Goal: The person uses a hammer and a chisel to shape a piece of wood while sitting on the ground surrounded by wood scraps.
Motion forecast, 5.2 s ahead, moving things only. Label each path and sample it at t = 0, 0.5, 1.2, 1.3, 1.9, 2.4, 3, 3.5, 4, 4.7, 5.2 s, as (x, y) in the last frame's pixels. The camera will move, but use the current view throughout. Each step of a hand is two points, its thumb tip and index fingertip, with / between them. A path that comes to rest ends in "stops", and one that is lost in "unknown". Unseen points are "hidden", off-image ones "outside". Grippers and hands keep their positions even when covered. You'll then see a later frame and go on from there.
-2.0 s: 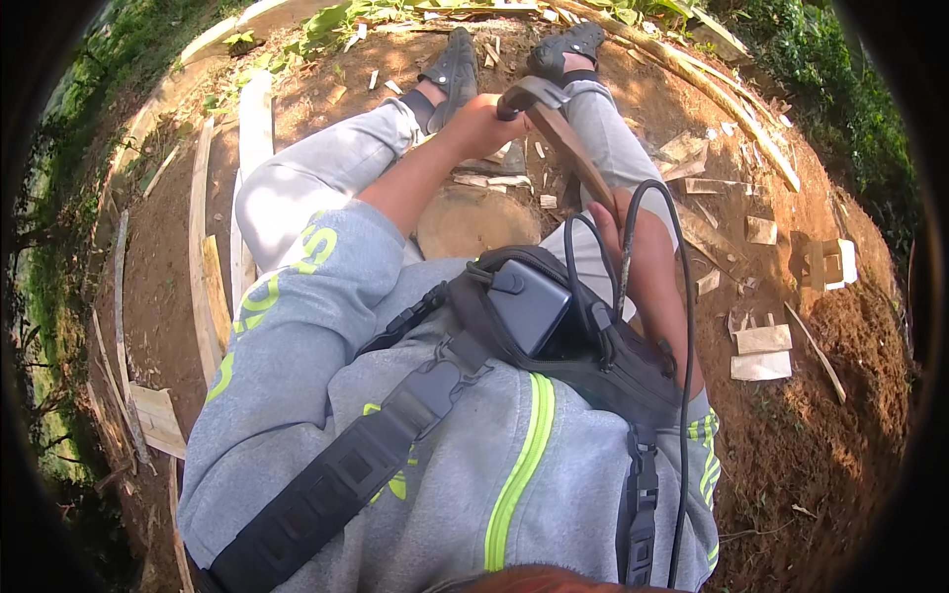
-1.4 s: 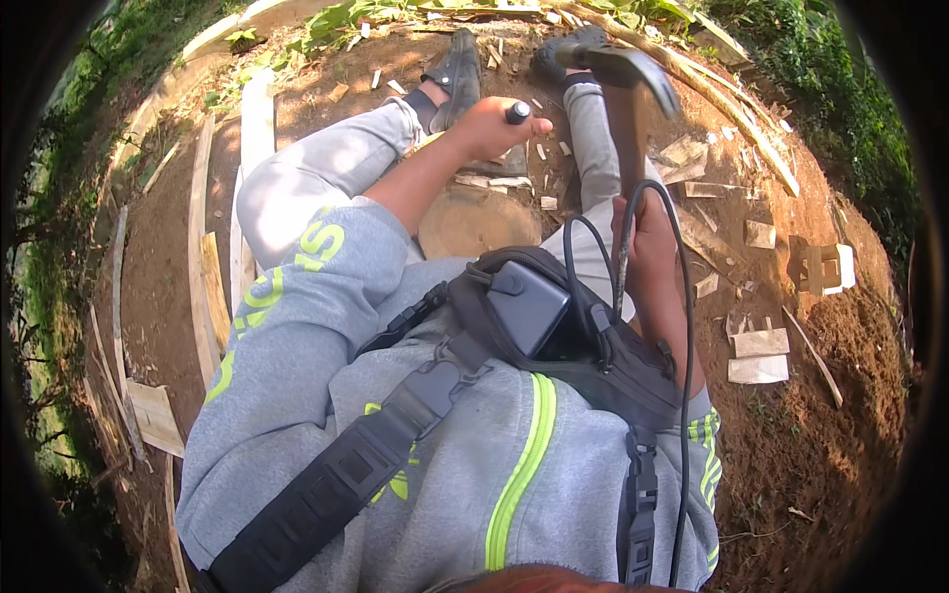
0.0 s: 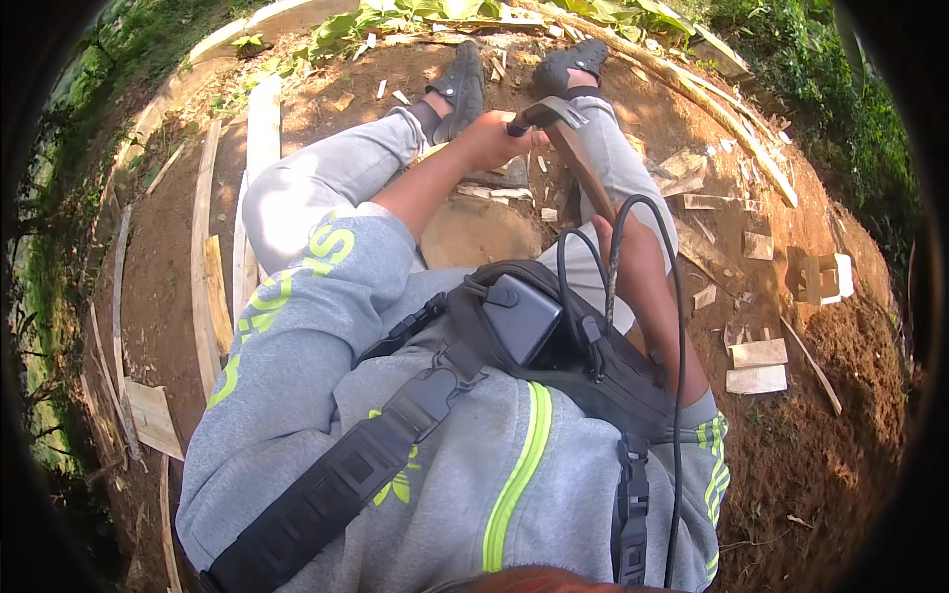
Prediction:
claw hammer with wooden handle: (575, 159) (635, 126) (635, 145) (575, 156) (567, 163) (617, 145) (554, 127) (500, 154) (514, 152) (510, 166) (525, 161)
chisel with blue handle: (515, 130) (513, 129) (513, 132) (512, 132) (510, 137) (510, 133) (466, 136) (451, 139) (451, 146) (468, 155) (462, 143)
left hand: (549, 135)/(521, 145) (546, 141)/(514, 146) (545, 139)/(515, 150) (545, 138)/(517, 147) (545, 141)/(515, 150) (542, 141)/(508, 150) (493, 150)/(473, 151) (474, 145)/(460, 146) (476, 148)/(467, 148) (492, 153)/(483, 153) (483, 152)/(476, 147)
right hand: (601, 216)/(609, 212) (622, 199)/(620, 201) (615, 208)/(613, 216) (601, 212)/(608, 216) (590, 215)/(603, 227) (614, 198)/(609, 220) (558, 171)/(564, 186) (529, 185)/(540, 189) (532, 186)/(544, 198) (533, 194)/(543, 205) (539, 193)/(540, 202)

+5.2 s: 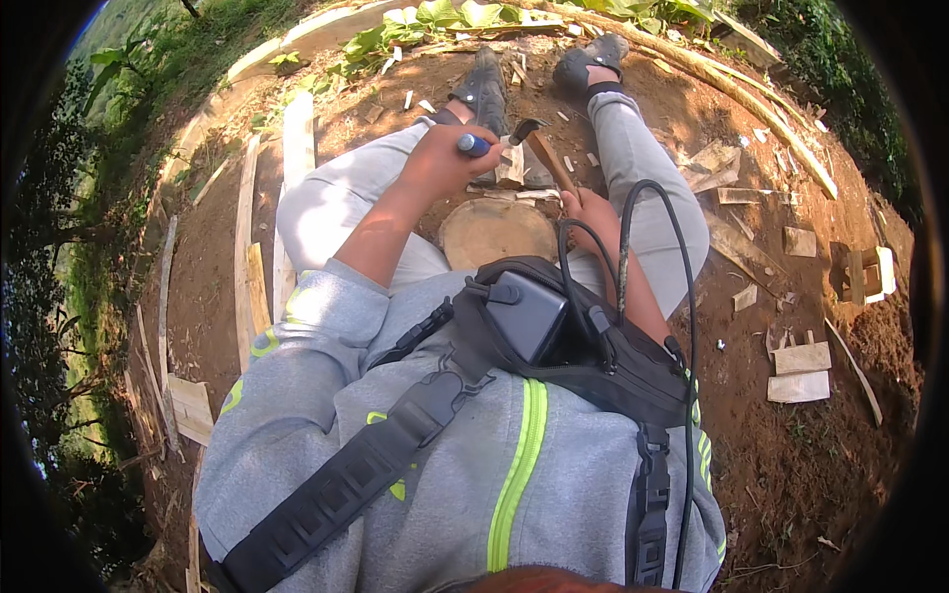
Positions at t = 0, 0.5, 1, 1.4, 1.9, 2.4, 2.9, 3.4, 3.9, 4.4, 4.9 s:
claw hammer with wooden handle: (552, 163) (541, 161) (551, 152) (540, 159) (553, 138) (548, 142) (590, 114) (561, 108) (575, 112) (533, 136) (540, 134)
chisel with blue handle: (480, 147) (492, 135) (512, 130) (511, 126) (506, 124) (505, 113) (505, 114) (508, 118) (483, 126) (483, 147) (461, 186)
left hand: (501, 154)/(495, 151) (507, 146)/(497, 143) (523, 139)/(508, 138) (526, 134)/(509, 136) (523, 131)/(503, 137) (520, 127)/(494, 128) (520, 131)/(496, 129) (519, 139)/(505, 132) (498, 138)/(487, 139) (504, 150)/(492, 156) (483, 188)/(482, 182)
right hand: (567, 195)/(570, 205) (555, 195)/(569, 207) (555, 191)/(566, 200) (533, 182)/(541, 187) (548, 172)/(550, 179) (548, 178)/(548, 184) (597, 167)/(602, 175) (592, 165)/(607, 174) (571, 154)/(573, 169) (509, 178)/(540, 179) (518, 175)/(542, 178)

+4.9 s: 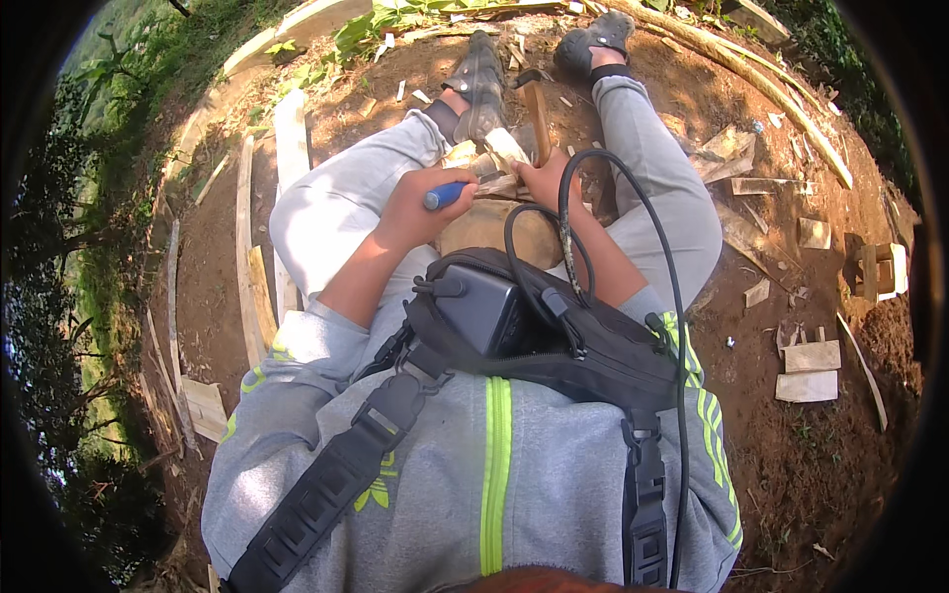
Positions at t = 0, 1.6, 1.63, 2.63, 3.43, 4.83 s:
claw hammer with wooden handle: (538, 122) (609, 110) (609, 110) (606, 91) (623, 103) (606, 115)
chisel with blue handle: (452, 190) (532, 180) (533, 180) (481, 72) (512, 107) (513, 128)
small pale wood block: (506, 148) (550, 75) (547, 78) (535, 101) (566, 137) (526, 150)
left hand: (475, 192)/(474, 184) (562, 178)/(558, 165) (562, 183)/(557, 168) (524, 96)/(499, 101) (559, 140)/(535, 132) (513, 146)/(494, 141)
right hand: (516, 167)/(542, 168) (573, 103)/(570, 109) (574, 103)/(571, 108) (545, 137)/(553, 112) (590, 123)/(574, 104) (569, 123)/(563, 123)

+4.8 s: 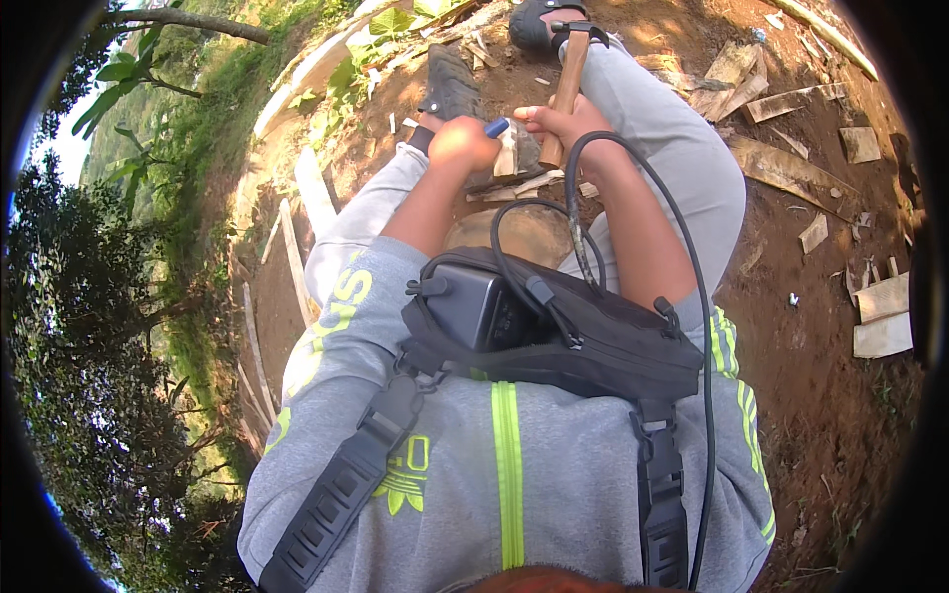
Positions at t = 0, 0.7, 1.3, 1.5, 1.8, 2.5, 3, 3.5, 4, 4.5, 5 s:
claw hammer with wooden handle: (568, 86) (569, 94) (607, 117) (619, 136) (616, 137) (620, 147) (615, 149) (615, 148) (600, 131) (447, 132) (449, 104)
chisel with blue handle: (494, 130) (436, 145) (425, 146) (425, 144) (421, 147) (414, 154) (434, 133) (428, 132) (443, 137) (452, 133) (457, 129)
left hand: (498, 148)/(481, 149) (463, 141)/(459, 153) (438, 123)/(440, 146) (442, 123)/(447, 144) (435, 128)/(445, 139) (419, 140)/(422, 147) (460, 130)/(447, 131) (460, 125)/(444, 132) (468, 130)/(457, 136) (475, 132)/(464, 142) (478, 129)/(467, 143)
right hand: (530, 110)/(530, 110) (535, 116)/(538, 114) (599, 176)/(602, 161) (611, 194)/(614, 183) (609, 195)/(609, 191) (614, 197)/(607, 197) (612, 198)/(606, 195) (611, 202)/(607, 194) (598, 199)/(599, 191) (513, 170)/(533, 152) (499, 161)/(528, 151)

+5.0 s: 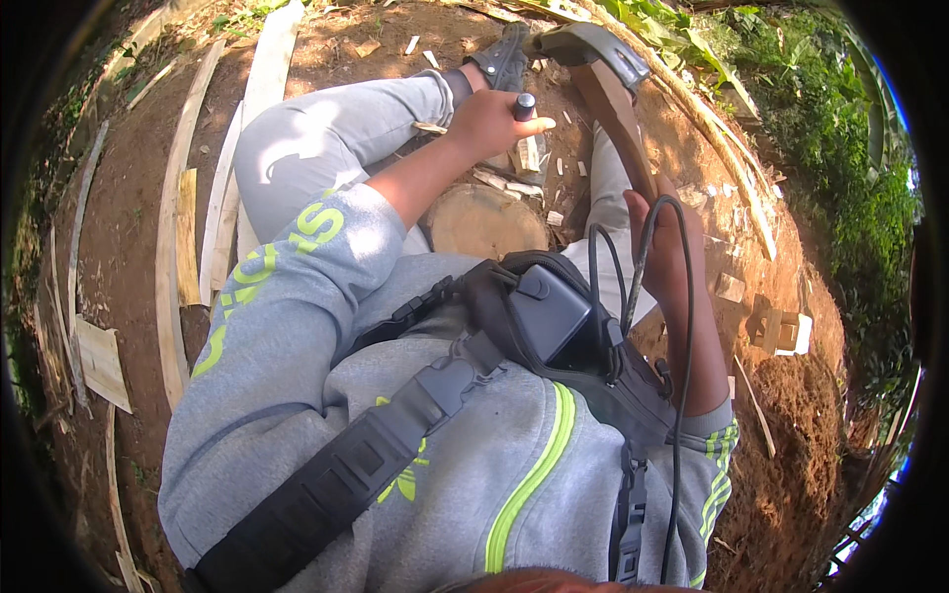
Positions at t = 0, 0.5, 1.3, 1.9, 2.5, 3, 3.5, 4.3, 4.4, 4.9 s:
claw hammer with wooden handle: (620, 126) (623, 144) (621, 141) (598, 156) (641, 156) (666, 183) (670, 184) (667, 184) (660, 177) (636, 156)
chisel with blue handle: (523, 111) (525, 109) (543, 114) (533, 214) (538, 224) (574, 204) (584, 120) (685, 154) (617, 132) (536, 141)
small pale wood block: (526, 153) (526, 153) (526, 153) (526, 153) (568, 168) (591, 171) (602, 173) (606, 178) (606, 178) (560, 173)
left hand: (548, 129)/(516, 125) (546, 121)/(521, 121) (560, 128)/(534, 123) (548, 213)/(547, 207) (557, 231)/(586, 222) (575, 222)/(596, 200) (594, 71)/(579, 96) (709, 135)/(698, 133) (645, 161)/(628, 139) (551, 161)/(527, 163)
right hand: (630, 194)/(639, 199) (630, 199)/(628, 215) (634, 198)/(640, 211) (568, 174)/(569, 184) (597, 160)/(597, 171) (631, 172)/(623, 177) (631, 178)/(628, 186) (641, 183)/(629, 187) (634, 180)/(623, 185) (592, 167)/(593, 178)

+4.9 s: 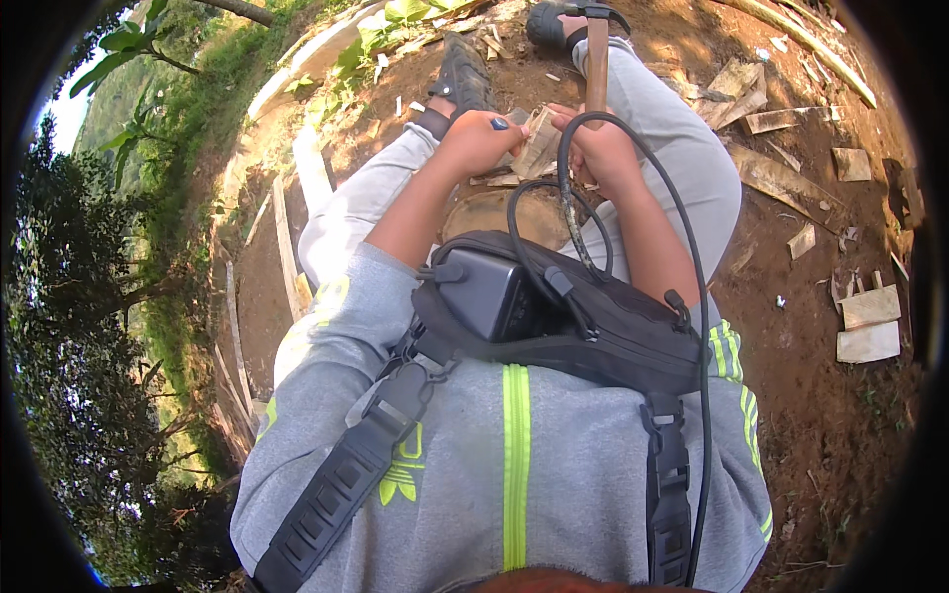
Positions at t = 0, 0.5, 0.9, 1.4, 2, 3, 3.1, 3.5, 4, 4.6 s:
claw hammer with wooden handle: (596, 71) (599, 82) (593, 87) (589, 90) (559, 98) (555, 100) (542, 103) (555, 79) (626, 102) (539, 79)
chisel with blue handle: (501, 126) (475, 127) (457, 115) (449, 100) (462, 99) (460, 109) (454, 114) (465, 104) (486, 108) (468, 115)
small pale wood block: (537, 141) (505, 129) stops
left hand: (526, 134)/(512, 149) (495, 135)/(481, 153) (465, 80)/(469, 100) (463, 71)/(469, 91) (476, 88)/(470, 91) (469, 103)/(450, 99) (467, 104)/(448, 100) (483, 97)/(476, 98) (505, 107)/(493, 105) (488, 108)/(483, 107)
right hand: (556, 115)/(575, 123) (562, 116)/(585, 121) (568, 119)/(561, 127) (566, 133)/(579, 138) (558, 149)/(566, 146) (558, 147)/(561, 134) (552, 147)/(556, 137) (555, 127)/(564, 121) (602, 133)/(588, 127) (537, 123)/(550, 125)

